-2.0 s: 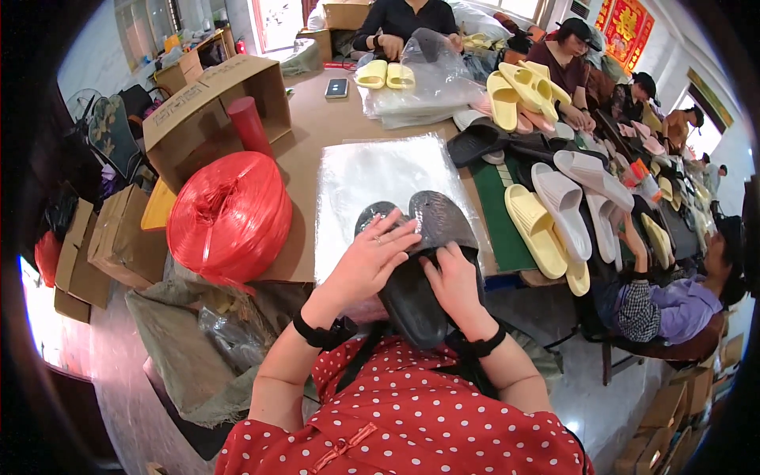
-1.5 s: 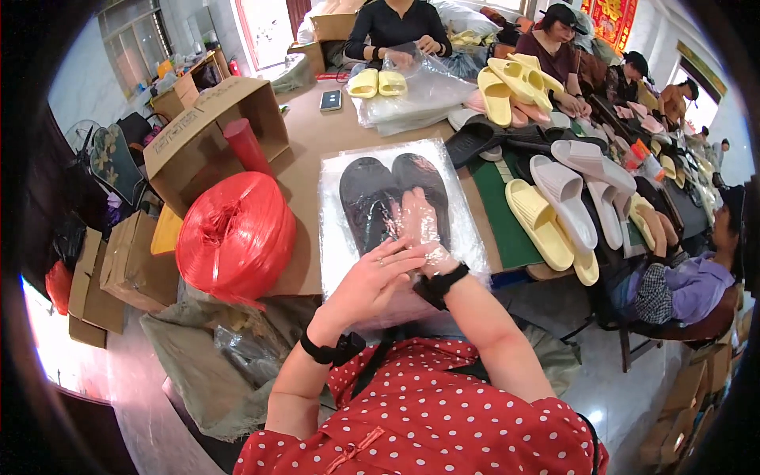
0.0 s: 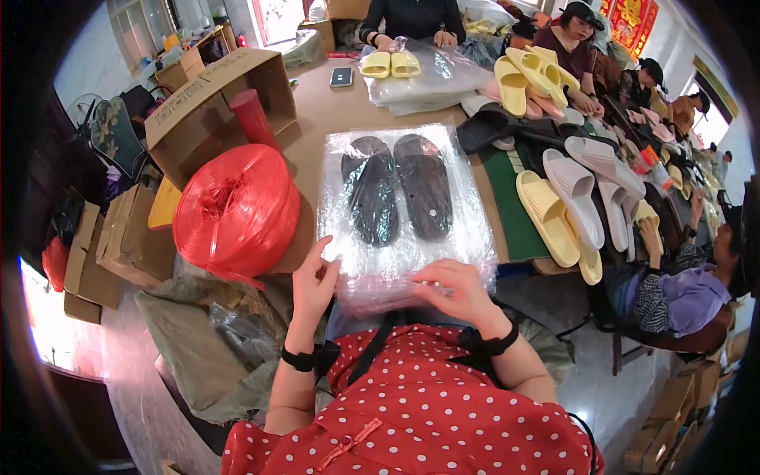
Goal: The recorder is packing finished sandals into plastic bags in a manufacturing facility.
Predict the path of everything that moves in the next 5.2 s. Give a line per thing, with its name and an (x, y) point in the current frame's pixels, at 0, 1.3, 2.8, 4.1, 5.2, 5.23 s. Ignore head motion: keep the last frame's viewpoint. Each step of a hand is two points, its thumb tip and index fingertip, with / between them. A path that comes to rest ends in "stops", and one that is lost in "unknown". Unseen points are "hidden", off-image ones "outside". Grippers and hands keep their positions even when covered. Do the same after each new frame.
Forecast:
pair of black sandals: (398, 189) (398, 189) (398, 189) (402, 201) (376, 198) (369, 200)
clear plastic bag: (401, 208) (411, 205) (401, 192) (402, 196) (375, 198) (367, 200)
left hand: (336, 262)/(330, 239) (325, 272)/(331, 269) (392, 257)/(393, 227) (376, 247)/(349, 223) (376, 277)/(362, 250) (371, 281)/(357, 253)
right hand: (423, 283)/(421, 266) (485, 249)/(486, 247) (455, 239)/(462, 225) (435, 248)/(457, 225) (410, 267)/(430, 242) (407, 270)/(424, 243)

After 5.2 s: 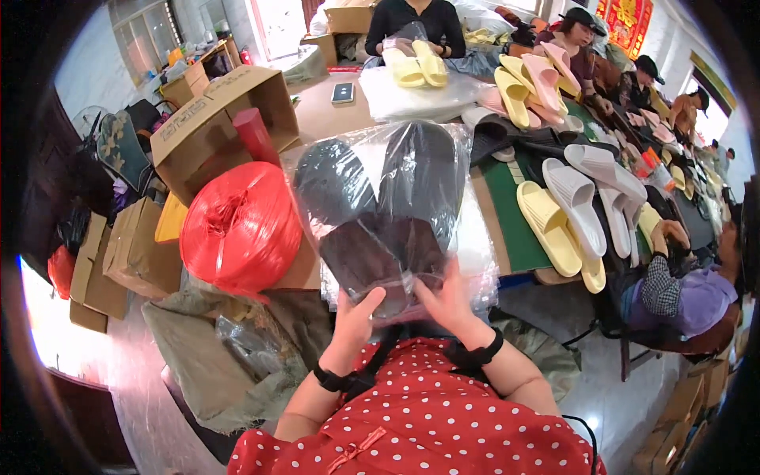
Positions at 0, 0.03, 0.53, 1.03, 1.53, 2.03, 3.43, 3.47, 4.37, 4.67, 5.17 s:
pair of black sandals: (380, 214) (373, 216) (163, 317) hidden hidden hidden hidden hidden hidden hidden hidden
clear plastic bag: (380, 214) (372, 216) (174, 318) hidden hidden hidden hidden hidden hidden hidden hidden
pair of light gray sandals: (588, 191) (588, 191) (588, 191) (588, 191) (588, 191) (588, 191) (406, 218) (405, 218) (432, 225) (440, 225) (531, 236)
left hand: (381, 291)/(368, 264) (376, 295)/(363, 268) (207, 338)/(189, 344) (303, 306)/(302, 302) (265, 341)/(263, 344) (381, 282)/(377, 249) (395, 282)/(387, 251) (395, 282)/(387, 251) (396, 281)/(387, 249) (398, 287)/(388, 252) (415, 277)/(398, 234)
right hand: (415, 281)/(434, 256) (411, 284)/(428, 257) (452, 252)/(457, 241) (453, 259)/(457, 249) (447, 259)/(453, 251) (550, 232)/(565, 212) (415, 249)/(419, 213) (416, 237)/(423, 201) (423, 225)/(438, 220) (444, 219)/(451, 228) (541, 245)/(540, 253)

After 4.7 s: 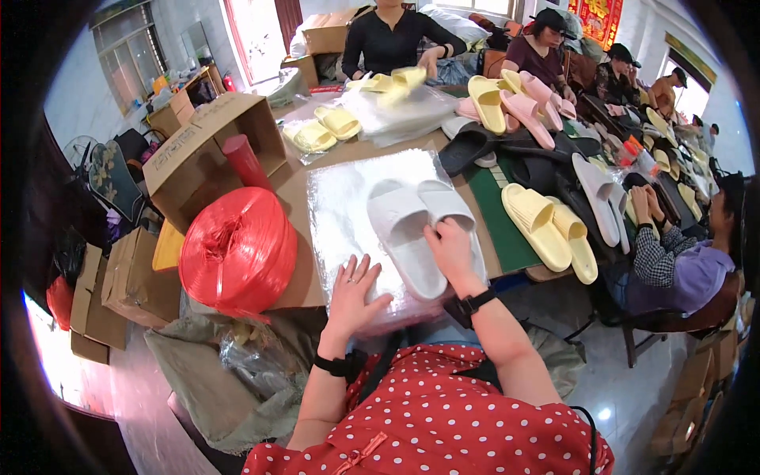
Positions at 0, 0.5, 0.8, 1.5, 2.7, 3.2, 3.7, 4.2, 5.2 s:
pair of light gray sandals: (424, 234) (512, 234) (507, 240) (430, 295) (388, 217) (388, 226) stops
left hand: (390, 298)/(377, 266) (406, 287)/(385, 248) (390, 282)/(388, 262) (367, 255)/(369, 246) (408, 293)/(429, 271) (355, 297)/(361, 270) (349, 279)/(339, 294) (336, 286)/(337, 288) (324, 258)/(330, 253)
right hand: (427, 228)/(435, 236) (524, 241)/(524, 249) (521, 251)/(521, 248) (443, 300)/(450, 296) (404, 234)/(397, 231) (392, 273)/(397, 243) (472, 237)/(470, 247) (463, 261)/(463, 263) (472, 230)/(465, 229)

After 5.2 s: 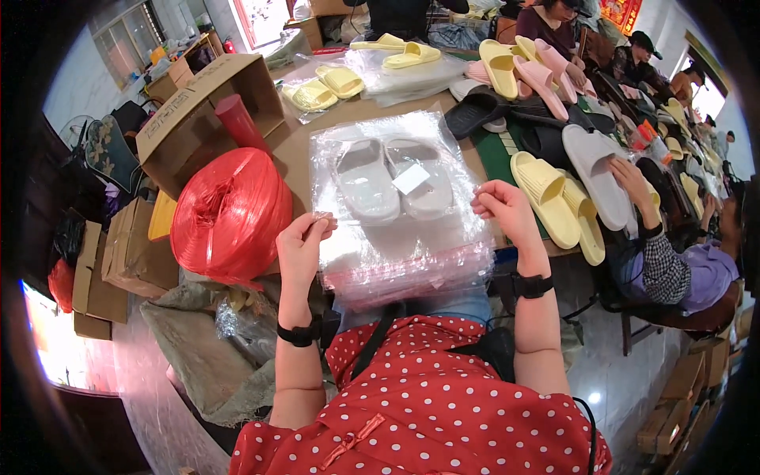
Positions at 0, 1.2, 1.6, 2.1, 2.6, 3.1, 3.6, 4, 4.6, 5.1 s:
pair of light gray sandals: (393, 179) (393, 179) (393, 179) (393, 179) (393, 179) (390, 191) (394, 184) (394, 171) (396, 171) (374, 167)
clear plastic bag: (392, 184) (395, 188) (395, 190) (396, 193) (394, 191) (392, 190) (394, 183) (396, 171) (400, 174) (371, 171)
left hand: (321, 221)/(327, 216) (386, 231)/(373, 199) (385, 233)/(369, 202) (385, 234)/(366, 201) (380, 232)/(343, 200) (372, 225)/(341, 209) (391, 227)/(346, 190) (380, 242)/(362, 207) (392, 248)/(384, 222) (368, 252)/(354, 223)
right hand: (481, 197)/(473, 196) (415, 226)/(429, 191) (416, 222)/(428, 191) (416, 226)/(429, 194) (418, 224)/(429, 193) (417, 224)/(429, 194) (418, 223)/(431, 193) (430, 221)/(466, 185) (423, 234)/(443, 212) (414, 251)/(427, 218)

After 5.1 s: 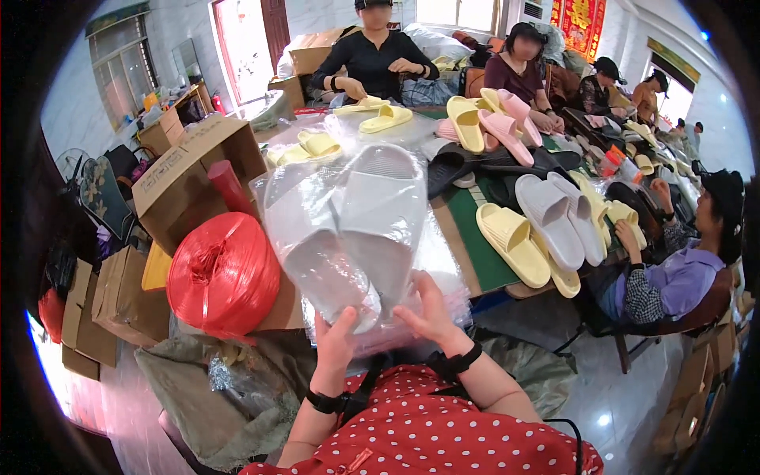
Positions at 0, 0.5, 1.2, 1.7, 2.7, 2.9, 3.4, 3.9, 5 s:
pair of light gray sandals: (350, 235) (242, 252) (234, 369) hidden hidden hidden hidden hidden hidden
clear plastic bag: (350, 235) (242, 246) (240, 372) hidden hidden hidden hidden hidden hidden
pair of light gray sandals: (558, 220) (558, 220) (558, 220) (558, 220) (558, 220) (560, 216) (558, 199) (385, 257) (438, 251)
left hand: (351, 308)/(338, 283) (261, 324)/(247, 305) (241, 378)/(235, 376) (271, 338)/(273, 335) (352, 304)/(345, 275) (362, 308)/(353, 280) stops
right hand: (393, 305)/(404, 275) (407, 280)/(409, 272) (417, 280)/(418, 274) (410, 280)/(414, 274) (521, 217)/(537, 203) (562, 207)/(585, 199) (564, 197)/(575, 199) (390, 256)/(400, 242) (442, 241)/(453, 246)

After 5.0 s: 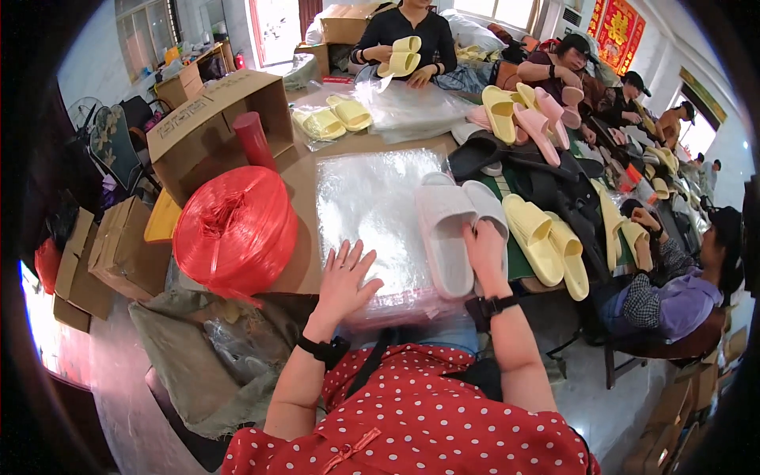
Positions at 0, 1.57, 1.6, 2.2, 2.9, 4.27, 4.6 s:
pair of light gray sandals: (461, 234) (400, 253) stops
right hand: (465, 224)/(473, 232) (401, 254)/(413, 247) stops

